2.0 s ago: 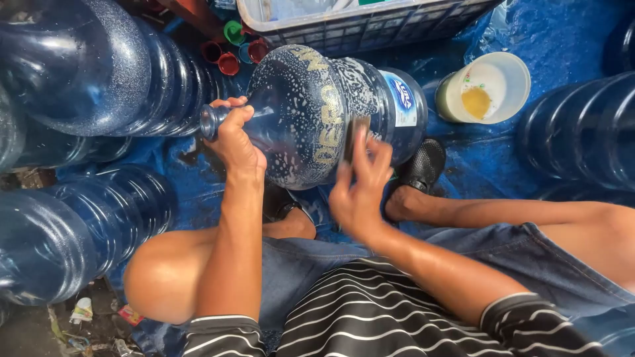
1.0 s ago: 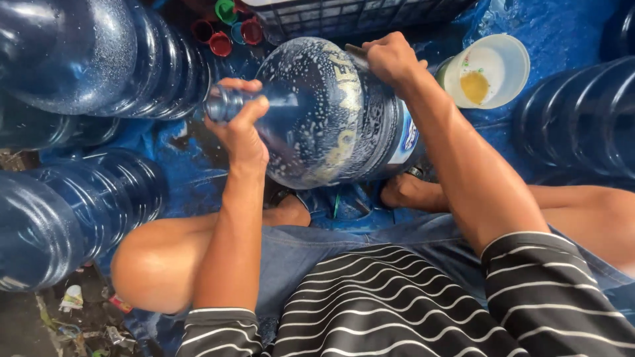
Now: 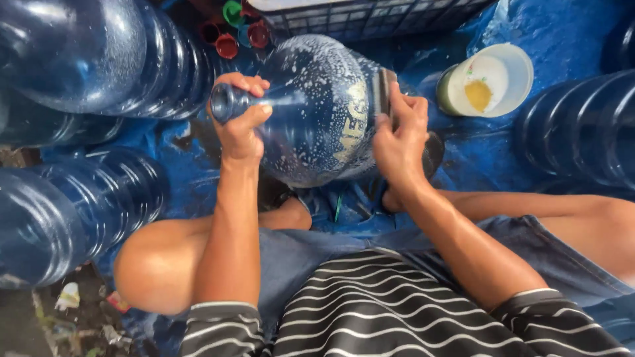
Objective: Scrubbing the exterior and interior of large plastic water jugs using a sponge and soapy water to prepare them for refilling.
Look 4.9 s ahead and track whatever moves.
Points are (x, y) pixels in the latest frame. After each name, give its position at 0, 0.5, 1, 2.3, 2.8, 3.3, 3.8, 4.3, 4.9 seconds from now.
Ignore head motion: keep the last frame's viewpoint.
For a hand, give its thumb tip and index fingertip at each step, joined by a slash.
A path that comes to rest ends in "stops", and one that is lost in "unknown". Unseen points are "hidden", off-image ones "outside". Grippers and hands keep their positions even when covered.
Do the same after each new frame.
soapy blue water jug with yellow lettering: (319, 112) (317, 115) (318, 122) (294, 120) (291, 130) (291, 127) (290, 132) (290, 138) (289, 140)
small gray scrubbing sponge: (384, 92) (399, 112) (357, 66) (352, 124) (347, 120) (353, 132) (333, 156) (341, 128) (340, 125)
left hand: (276, 106)/(246, 90) (282, 112)/(256, 94) (264, 90)/(244, 84) (231, 85)/(219, 73) (237, 92)/(222, 77) (231, 91)/(214, 75) (236, 99)/(223, 75) (233, 87)/(215, 71) (233, 88)/(220, 73)
right hand: (381, 118)/(390, 86) (396, 140)/(405, 107) (372, 82)/(359, 66) (370, 154)/(351, 129) (369, 153)/(347, 124) (372, 156)/(356, 135) (359, 176)/(335, 158) (365, 161)/(345, 135) (364, 158)/(344, 128)

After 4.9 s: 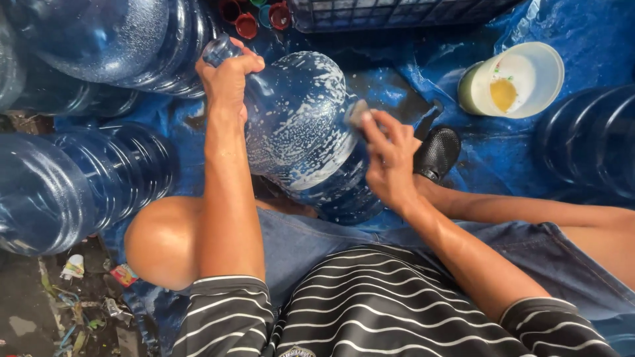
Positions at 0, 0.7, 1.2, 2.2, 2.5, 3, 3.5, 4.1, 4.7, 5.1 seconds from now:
soapy blue water jug with yellow lettering: (304, 125) (302, 112) (312, 118) (316, 96) (318, 90) (326, 100) (325, 110) (321, 108) (320, 109) (316, 112)
small gray scrubbing sponge: (357, 114) (372, 117) (375, 92) (512, 86) (374, 105) (376, 52) (379, 74) (374, 124) (359, 136) (361, 140)
left hand: (253, 65)/(242, 48) (238, 59)/(222, 48) (244, 73)/(224, 62) (245, 40)/(217, 29) (244, 43)/(219, 42) (257, 61)/(236, 52) (263, 63)/(246, 48) (245, 61)/(231, 50) (249, 62)/(235, 45) (249, 66)/(234, 48)
right hand: (377, 150)/(361, 117) (375, 148)/(374, 109) (375, 105)/(373, 88) (519, 87)/(525, 92) (369, 133)/(384, 99) (379, 73)/(383, 56) (381, 96)/(379, 61) (387, 154)/(376, 124) (375, 161)/(359, 136) (380, 157)/(365, 136)

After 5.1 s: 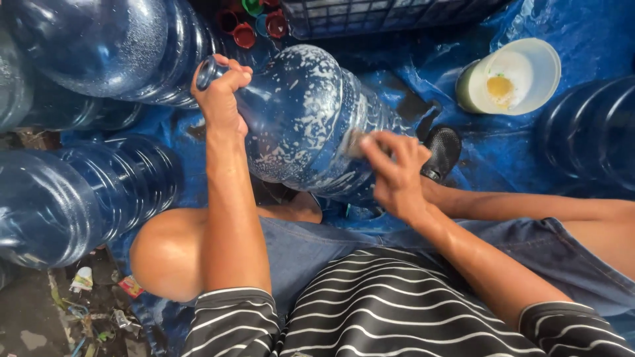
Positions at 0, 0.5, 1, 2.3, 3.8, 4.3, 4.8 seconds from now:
soapy blue water jug with yellow lettering: (310, 119) (306, 112) (314, 116) (317, 108) (317, 105) (324, 114) (324, 123)
small gray scrubbing sponge: (355, 144) (379, 107) (374, 81) (368, 118) (360, 116) (381, 91) (374, 77)
left hand: (242, 79)/(226, 62) (235, 73)/(218, 62) (240, 80)/(228, 70) (243, 68)/(225, 58) (247, 74)/(230, 65) (266, 79)/(246, 64) (272, 85)/(254, 69)
right hand: (374, 159)/(358, 140) (375, 127)/(383, 98) (383, 96)/(367, 90) (385, 147)/(371, 116) (354, 139)/(363, 104) (377, 110)/(382, 92) (380, 93)/(382, 71)

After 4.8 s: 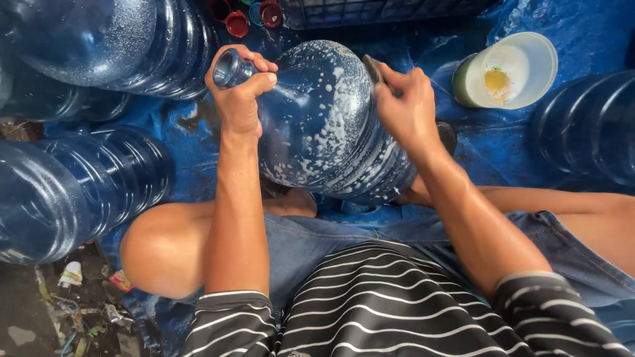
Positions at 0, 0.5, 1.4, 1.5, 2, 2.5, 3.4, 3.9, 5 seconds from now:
soapy blue water jug with yellow lettering: (322, 118) (316, 114) (307, 121) (310, 125) (304, 115) (306, 110) (307, 126) (307, 122) (316, 112)
small gray scrubbing sponge: (373, 71) (380, 99) (364, 138) (376, 109) (356, 102) (348, 144) (375, 100) (368, 105) (384, 138)
left hand: (269, 79)/(250, 62) (255, 73)/(239, 55) (249, 81)/(233, 61) (250, 84)/(234, 64) (239, 78)/(223, 61) (235, 76)/(219, 62) (251, 87)/(236, 67) (253, 82)/(238, 61) (246, 75)/(230, 59)
right hand: (379, 88)/(381, 66) (387, 135)/(384, 93) (385, 164)/(366, 134) (390, 135)/(379, 103) (372, 132)/(357, 101) (374, 170)/(351, 141) (388, 126)/(375, 94) (381, 138)/(373, 100) (370, 157)/(387, 129)

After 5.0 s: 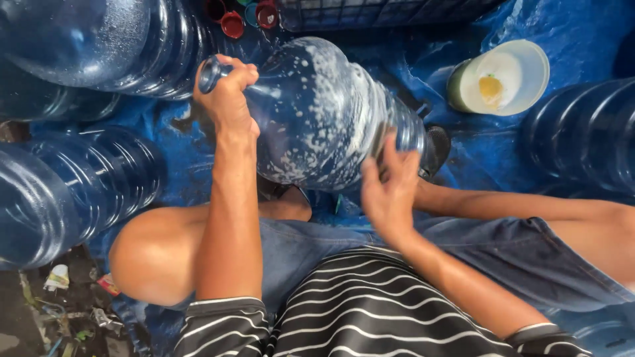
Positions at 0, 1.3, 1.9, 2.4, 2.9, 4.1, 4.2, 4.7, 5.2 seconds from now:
soapy blue water jug with yellow lettering: (316, 115) (322, 107) (325, 112) (318, 112) (307, 104) (297, 114) (297, 111) (290, 115) (284, 121)
small gray scrubbing sponge: (383, 142) (380, 81) (381, 91) (499, 63) (491, 63) (375, 87) (362, 103) (359, 111) (366, 113)
left hand: (245, 78)/(229, 61) (262, 73)/(237, 66) (266, 81)/(242, 71) (250, 85)/(226, 72) (230, 71)/(203, 64) (230, 75)/(203, 68) (217, 78)/(200, 67) (220, 80)/(202, 62) (207, 73)/(191, 69)
right hand: (368, 162)/(386, 133) (377, 105)/(381, 74) (381, 117)/(384, 85) (510, 83)/(507, 58) (492, 80)/(507, 75) (387, 115)/(378, 85) (376, 127)/(367, 99) (373, 140)/(364, 108) (376, 143)/(370, 110)

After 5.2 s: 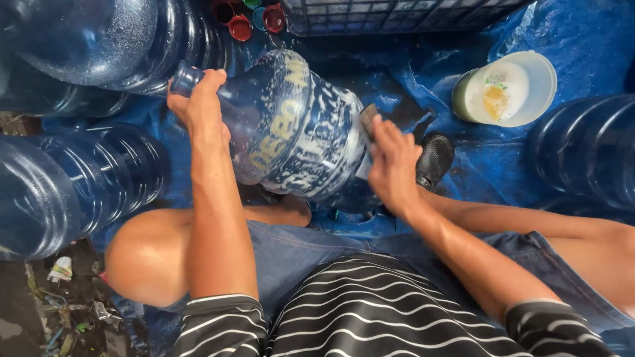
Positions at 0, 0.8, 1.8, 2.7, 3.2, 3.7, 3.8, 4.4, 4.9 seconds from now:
soapy blue water jug with yellow lettering: (288, 125) (292, 135) (288, 109) (283, 117) (282, 114) (283, 119) (278, 119) (286, 122) (283, 122)
small gray scrubbing sponge: (369, 121) (372, 123) (363, 121) (369, 108) (339, 125) (370, 115) (346, 125) (367, 116) (342, 122)
left hand: (214, 76)/(199, 71) (222, 82)/(204, 67) (208, 64)/(175, 45) (217, 75)/(193, 58) (221, 74)/(197, 53) (219, 78)/(200, 58) (219, 74)/(198, 48) (222, 67)/(180, 49) (234, 67)/(190, 38)
right hand: (378, 152)/(373, 118) (380, 148)/(376, 117) (375, 149)/(370, 115) (374, 137)/(373, 104) (352, 155)/(346, 121) (376, 139)/(375, 109) (353, 155)/(351, 122) (376, 133)/(375, 107) (352, 153)/(349, 116)

